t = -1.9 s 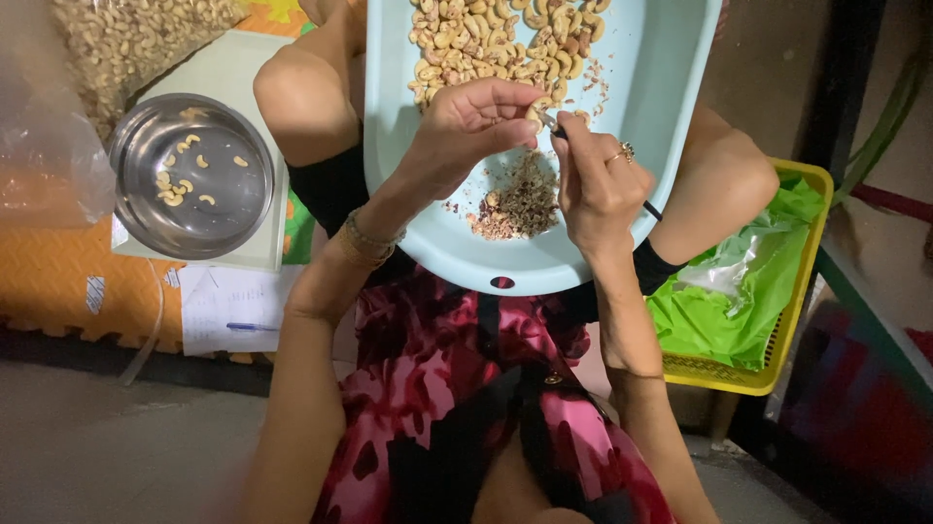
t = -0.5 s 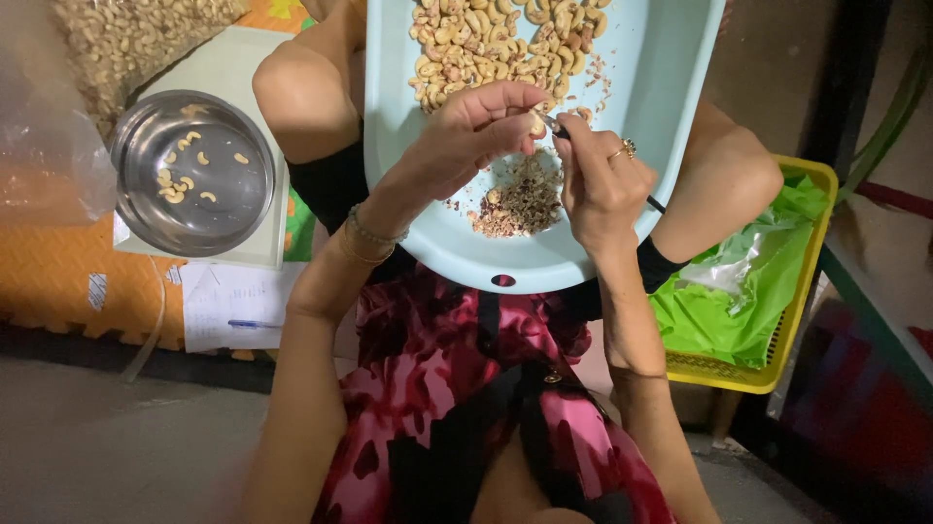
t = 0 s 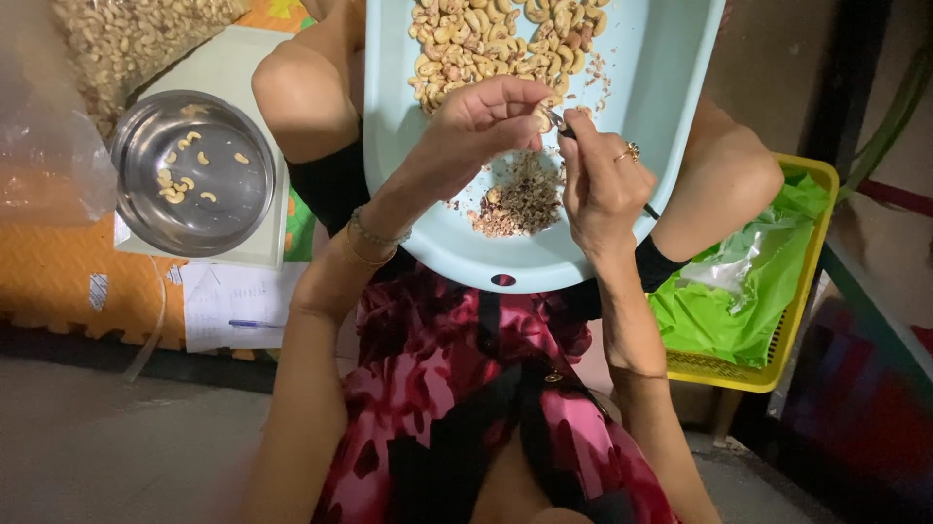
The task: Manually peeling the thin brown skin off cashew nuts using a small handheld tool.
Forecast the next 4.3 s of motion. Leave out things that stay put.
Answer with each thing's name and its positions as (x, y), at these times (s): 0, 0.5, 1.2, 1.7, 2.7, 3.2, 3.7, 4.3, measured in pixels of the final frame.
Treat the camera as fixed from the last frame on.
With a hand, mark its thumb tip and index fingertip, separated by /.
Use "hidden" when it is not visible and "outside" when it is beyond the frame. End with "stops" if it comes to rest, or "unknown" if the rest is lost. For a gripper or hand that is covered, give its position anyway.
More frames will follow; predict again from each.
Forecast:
small black-handled peeling knife: (567, 132) (588, 116) (565, 129) (592, 111) (580, 141) (583, 140) (599, 146) (594, 159)
cashew nut: (545, 114) (544, 113) (538, 112) (543, 118) (542, 120) (544, 132) stops
left hand: (530, 130)/(549, 97) (531, 140)/(545, 98) (534, 138)/(540, 94) (536, 145)/(541, 109) (534, 142)/(548, 115) (530, 141)/(548, 120) (535, 158)/(556, 118) (536, 163)/(553, 124)
right hand: (571, 133)/(572, 112) (589, 119)/(595, 99) (566, 133)/(568, 111) (588, 116)/(594, 97) (551, 141)/(553, 120) (565, 143)/(569, 117) (566, 150)/(575, 120) (605, 171)/(593, 145)

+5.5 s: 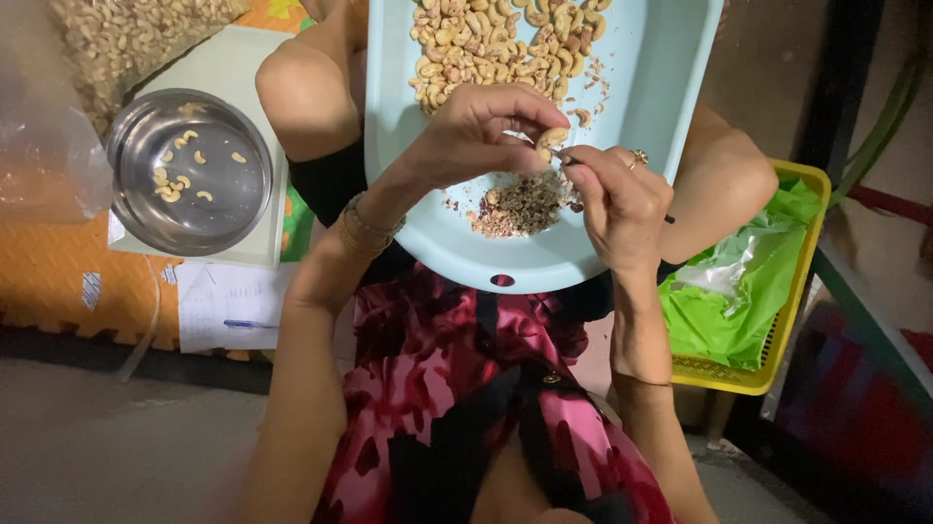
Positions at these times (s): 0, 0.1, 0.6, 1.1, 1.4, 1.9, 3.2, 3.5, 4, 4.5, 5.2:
small black-handled peeling knife: (574, 162) (573, 159) (580, 156) (581, 167) (584, 167) (581, 157) (606, 148) (573, 161) (570, 159) (564, 167) (570, 177)
cashew nut: (551, 140) (551, 138) (555, 133) (558, 138) (560, 140) (558, 138) (553, 135) (553, 135) (551, 136) (548, 147) (522, 131)
left hand: (540, 171)/(558, 131) (541, 169)/(558, 129) (547, 163)/(564, 122) (548, 171)/(565, 131) (549, 171)/(568, 132) (548, 168)/(569, 126) (539, 153)/(560, 127) (538, 154)/(562, 125) (536, 160)/(558, 123) (536, 175)/(558, 139) (512, 148)/(527, 120)
right hand: (570, 165)/(569, 155) (571, 161)/(572, 150) (577, 154)/(585, 140) (578, 168)/(579, 157) (577, 169)/(578, 158) (576, 155)/(587, 140) (607, 151)/(607, 135) (583, 166)/(574, 156) (581, 165)/(569, 159) (576, 170)/(556, 182) (590, 180)/(572, 178)

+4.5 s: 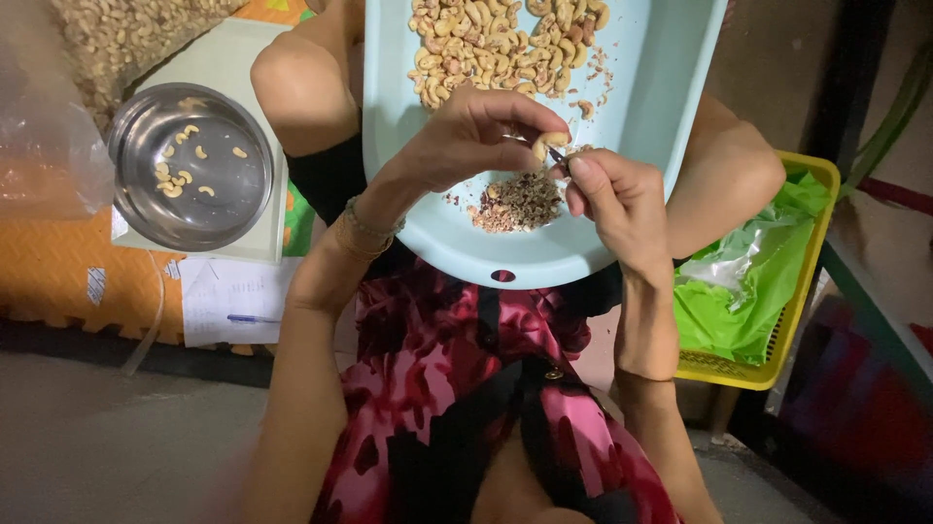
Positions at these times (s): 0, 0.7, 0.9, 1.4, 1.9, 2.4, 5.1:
small black-handled peeling knife: (564, 162) (570, 171) (660, 164) (619, 153) (612, 138) (673, 141) (660, 124)
cashew nut: (548, 141) (521, 125) (294, 73) (499, 130) (563, 149) (182, 127) (235, 137)
left hand: (536, 170)/(558, 133) (511, 143)/(526, 114) (313, 92)/(304, 55) (497, 147)/(501, 98) (545, 153)/(555, 134) (191, 123)/(176, 117) outside
right hand: (577, 164)/(556, 176) (590, 175)/(573, 172) (671, 160)/(653, 156) (601, 165)/(602, 138) (584, 146)/(588, 131) (701, 91)/(693, 78) (658, 96)/(652, 87)

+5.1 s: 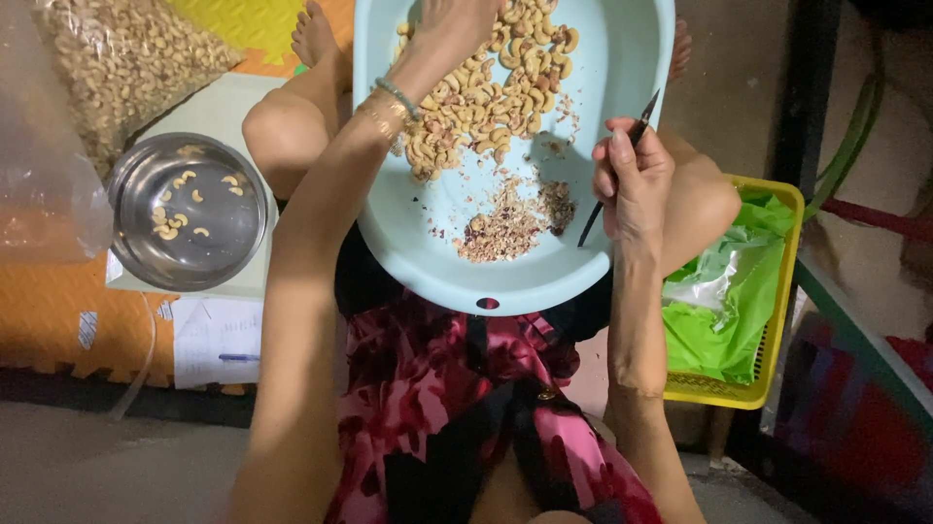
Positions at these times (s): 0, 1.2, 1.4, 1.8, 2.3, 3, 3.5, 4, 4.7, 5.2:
small black-handled peeling knife: (624, 157) (567, 151) (546, 162) stops
cashew nut: hidden (535, 137) (528, 135) (525, 139) (521, 139) (521, 147) (523, 148) (522, 145) (518, 147) (517, 151)
left hand: (525, 16)/outside (521, 153)/(543, 129) (515, 155)/(537, 126) (517, 169)/(534, 131) (519, 167)/(532, 129) (520, 173)/(528, 138) (522, 177)/(529, 141) (519, 172)/(527, 141) stops
right hand: (620, 132)/(614, 124) (570, 158)/(552, 136) (545, 170)/(538, 148) (543, 176)/(536, 153) (542, 181)/(536, 160) (545, 175)/(543, 159) (545, 182)/(542, 162) (549, 171)/(547, 156) (547, 175)/(542, 157) (551, 164)/(550, 151)

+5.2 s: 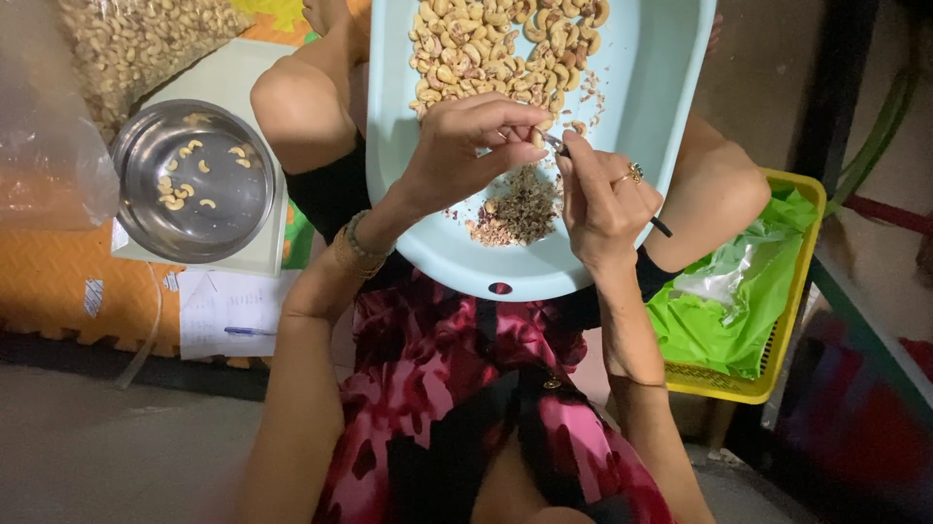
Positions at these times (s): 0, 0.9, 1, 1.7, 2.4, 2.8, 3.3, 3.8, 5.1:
small black-handled peeling knife: (566, 151) (564, 160) (563, 159) (590, 159) (612, 163) (585, 165) (568, 168) (564, 163) (562, 162)
cashew nut: (539, 132) (542, 132) (541, 133) (553, 133) (559, 159) (546, 139) stops
left hand: (537, 154)/(548, 124) (538, 162)/(551, 129) (538, 162)/(551, 131) (545, 155)/(561, 133) (547, 174)/(568, 149) (545, 164)/(558, 125) (543, 167)/(556, 129) stops
right hand: (572, 148)/(573, 133) (565, 165)/(560, 147) (564, 161)/(560, 146) (561, 160)/(573, 133) (561, 162)/(575, 155) (577, 175)/(573, 152) (567, 176)/(562, 158) (565, 168)/(560, 153) (565, 164)/(561, 148)

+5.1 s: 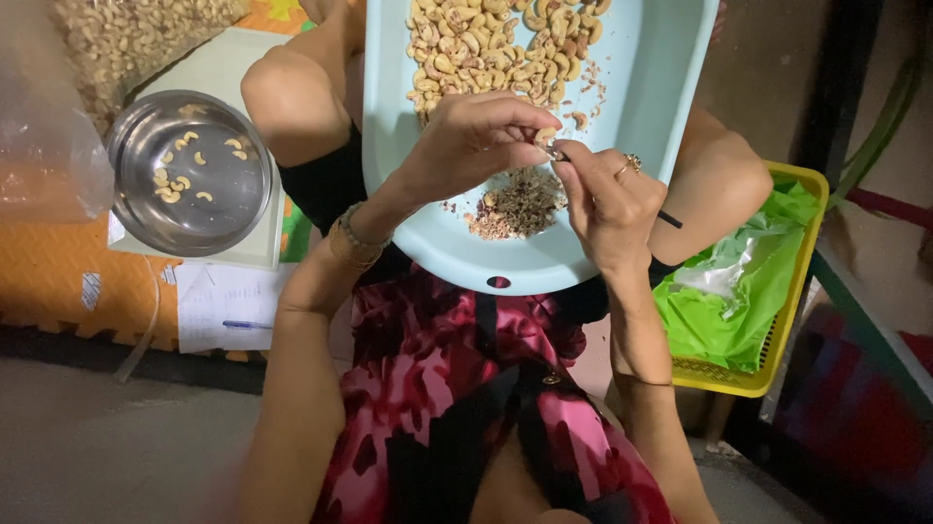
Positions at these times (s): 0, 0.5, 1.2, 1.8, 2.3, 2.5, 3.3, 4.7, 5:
small black-handled peeling knife: (563, 157) (563, 155) (582, 147) (561, 154) (564, 145) (571, 152) (561, 144) (583, 120) (581, 134)
left hand: (541, 164)/(553, 129) (538, 161)/(550, 126) (532, 152)/(549, 116) (538, 159)/(550, 123) (534, 153)/(553, 122) (534, 152)/(554, 121) (536, 151)/(553, 120) (537, 140)/(535, 137) (533, 143)/(535, 132)
right hand: (566, 159)/(562, 143) (559, 158)/(557, 141) (578, 152)/(573, 135) (561, 161)/(556, 147) (573, 144)/(573, 128) (569, 156)/(564, 139) (565, 140)/(567, 124) (572, 129)/(562, 125) (560, 140)/(563, 126)

